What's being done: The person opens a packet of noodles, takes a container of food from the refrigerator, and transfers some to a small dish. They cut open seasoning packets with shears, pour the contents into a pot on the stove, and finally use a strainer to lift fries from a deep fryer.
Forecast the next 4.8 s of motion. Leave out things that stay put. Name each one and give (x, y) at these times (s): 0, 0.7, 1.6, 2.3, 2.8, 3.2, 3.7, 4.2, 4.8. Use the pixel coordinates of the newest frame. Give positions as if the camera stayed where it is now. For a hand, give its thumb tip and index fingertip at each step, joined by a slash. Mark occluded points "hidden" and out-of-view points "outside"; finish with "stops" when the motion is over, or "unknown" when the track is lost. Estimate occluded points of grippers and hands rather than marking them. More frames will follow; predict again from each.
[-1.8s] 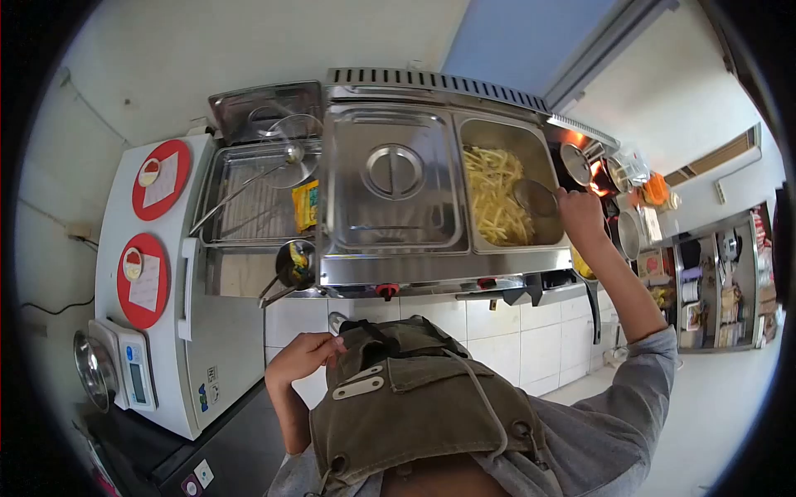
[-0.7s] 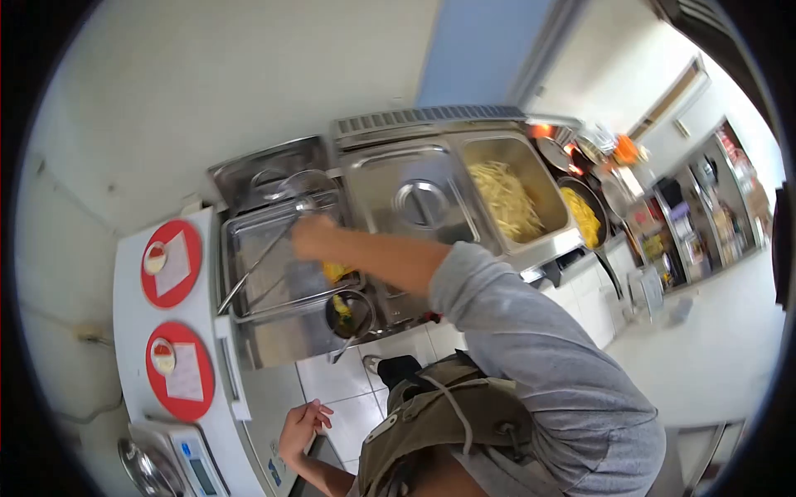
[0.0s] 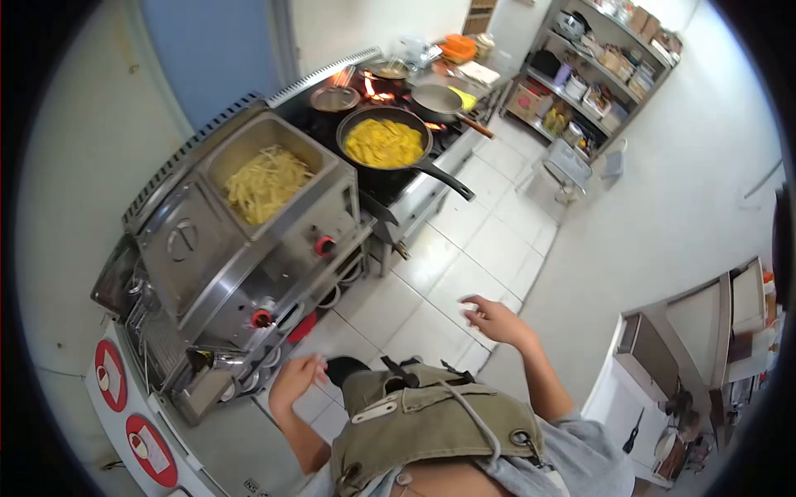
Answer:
left hand: (318, 358)/(322, 369) (500, 274)/(487, 272) (433, 323)/(430, 329) (500, 153)/(499, 158) (496, 112)/(496, 116) (498, 119)/(497, 124) (537, 115)/(537, 119) (532, 111)/(531, 116) (530, 66)/(525, 65)
right hand: (466, 313)/(464, 303) (547, 292)/(544, 288) (558, 172)/(554, 171) (596, 118)/(595, 120) (592, 31)/(592, 30) outside outside outside outside

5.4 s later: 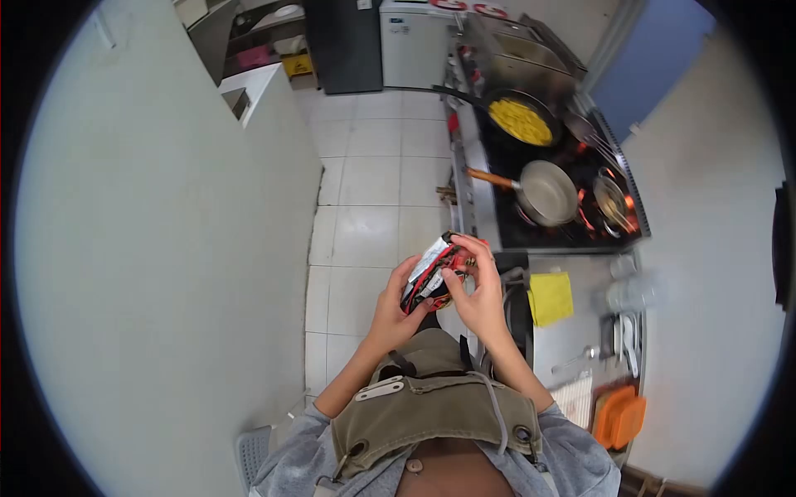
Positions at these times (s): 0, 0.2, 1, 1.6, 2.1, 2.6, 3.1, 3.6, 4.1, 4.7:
red instant noodle packet: (435, 273) (396, 180) (335, 54) (338, 18) (301, 4) (237, 8) (195, 27) (170, 48) (161, 63) (172, 69)
left hand: (427, 301)/(416, 256) (381, 222)/(401, 198) (329, 55)/(329, 53) (335, 19)/(338, 17) (298, 4)/(298, 4) (232, 9)/(231, 10) (189, 34)/(188, 36) (163, 59)/(163, 60) (151, 69)/(153, 68) (170, 71)/(166, 73)
right hand: (450, 271)/(458, 238) (448, 164)/(418, 166) (343, 55)/(349, 44) (343, 15)/(344, 18) (302, 3)/(305, 3) (240, 4)/(240, 6) (200, 19)/(198, 21) (168, 41)/(167, 43) unknown

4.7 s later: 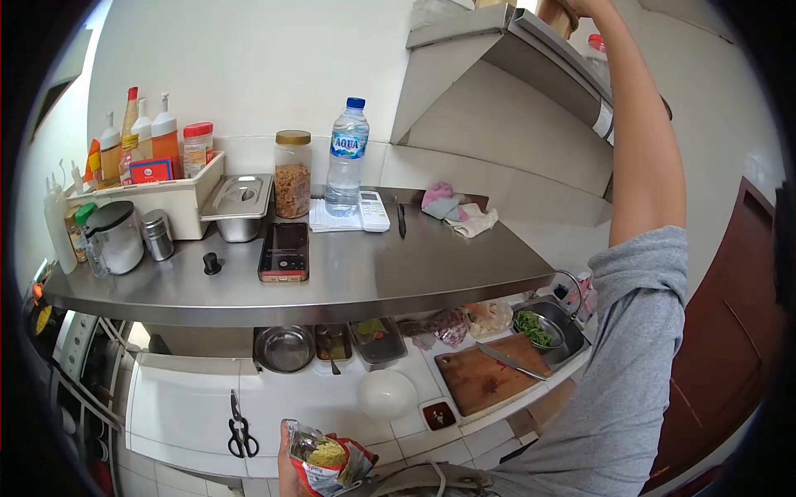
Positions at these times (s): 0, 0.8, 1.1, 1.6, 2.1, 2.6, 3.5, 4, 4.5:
red instant noodle packet: (328, 460) outside hidden hidden hidden hidden hidden hidden hidden
gold two-handled pot: (557, 16) (291, 382) (270, 445) (273, 407) hidden hidden hidden hidden (271, 400)
right hand: outside (455, 379)/(417, 369) (312, 447)/(305, 439) (294, 433)/(298, 422) (178, 408)/(187, 404) unknown

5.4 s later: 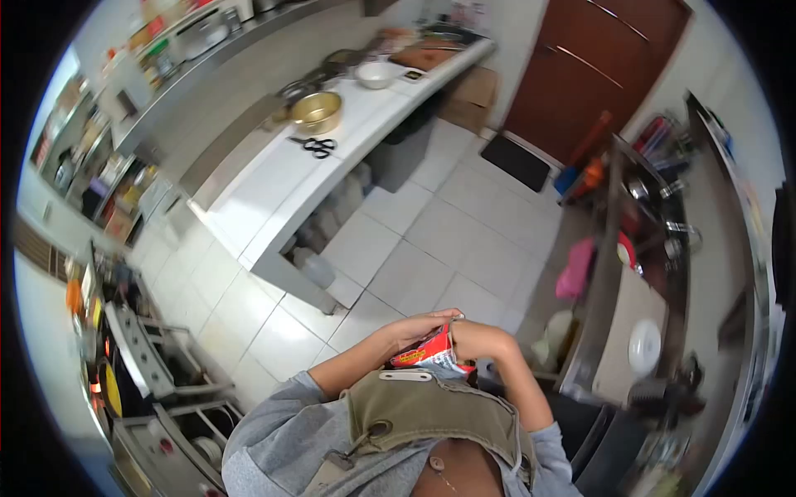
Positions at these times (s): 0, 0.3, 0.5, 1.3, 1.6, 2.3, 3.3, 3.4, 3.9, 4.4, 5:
red instant noodle packet: (429, 352) (423, 282) (419, 230) (394, 114) (382, 109) (344, 143) (230, 197) (237, 197) (244, 200) stops
left hand: (455, 323)/(462, 324) (410, 251)/(425, 260) (389, 213)/(401, 225) (382, 116)/(373, 104) (381, 112)/(361, 105) (349, 152)/(330, 147) (243, 196)/(225, 194) (260, 188)/(235, 191) (303, 105)/(284, 100) (531, 83)/(532, 73) (655, 99)/(658, 96)
right hand: (453, 353)/(446, 349) (435, 265)/(426, 271) (421, 213)/(412, 219) (395, 105)/(389, 111) (379, 97)/(378, 99) (334, 114)/(328, 123) (283, 163)/(272, 161) (288, 164)/(273, 159) (423, 147)/(419, 147) (566, 197)/(569, 199) (605, 215)/(605, 218)

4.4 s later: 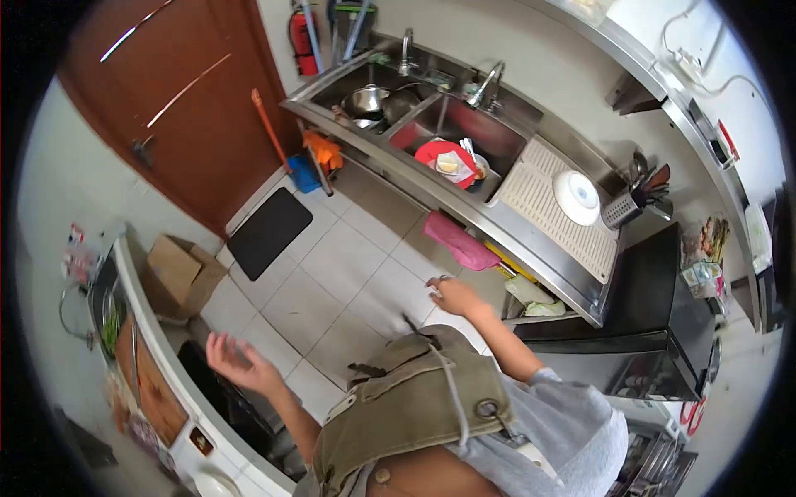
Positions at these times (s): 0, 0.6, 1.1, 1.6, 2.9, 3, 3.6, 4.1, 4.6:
metal fork: hidden hidden hidden outside (651, 353) (638, 372) (573, 475) hidden hidden
black refrigerator door: hidden hidden hidden hidden (639, 368) (638, 371) (649, 400) (629, 445) (629, 445)
left hand: (243, 345)/(220, 340) (301, 17)/(301, 9) unknown
right hand: (431, 299)/(430, 289) (437, 208)/(438, 205) unknown

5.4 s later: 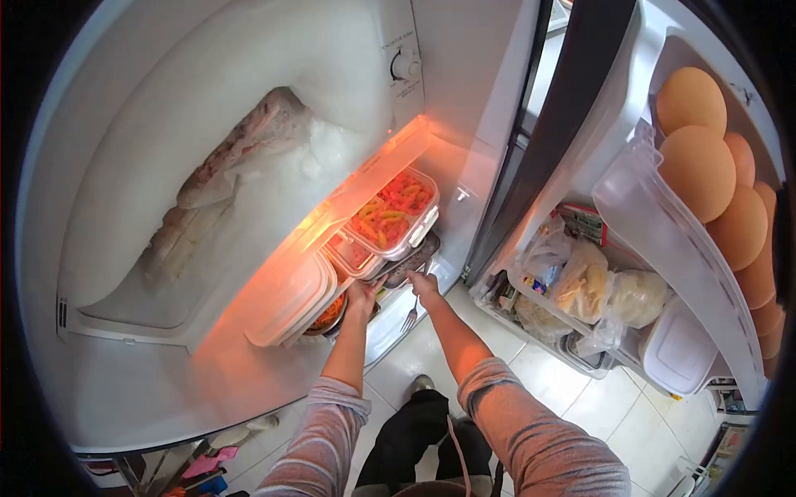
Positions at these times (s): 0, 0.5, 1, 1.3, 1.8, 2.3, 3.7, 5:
metal fork: (412, 313) (433, 379) (481, 444) outside hidden hidden outside (618, 221)
black refrigerator door: (659, 248) (659, 248) (659, 248) (659, 248) (659, 248) (646, 247) (404, 272) (404, 272)
lidded steel food container: (405, 258) (436, 302) (454, 373) outside hidden (141, 495) hidden hidden
left hand: (350, 265)/(362, 258) (370, 260)/(378, 255) (388, 287)/(389, 288) (374, 457)/(417, 446) outside (127, 484)/(136, 463) outside (575, 216)/(560, 213)
right hand: (406, 272)/(411, 278) (437, 347)/(443, 347) (481, 416)/(483, 413) outside unknown

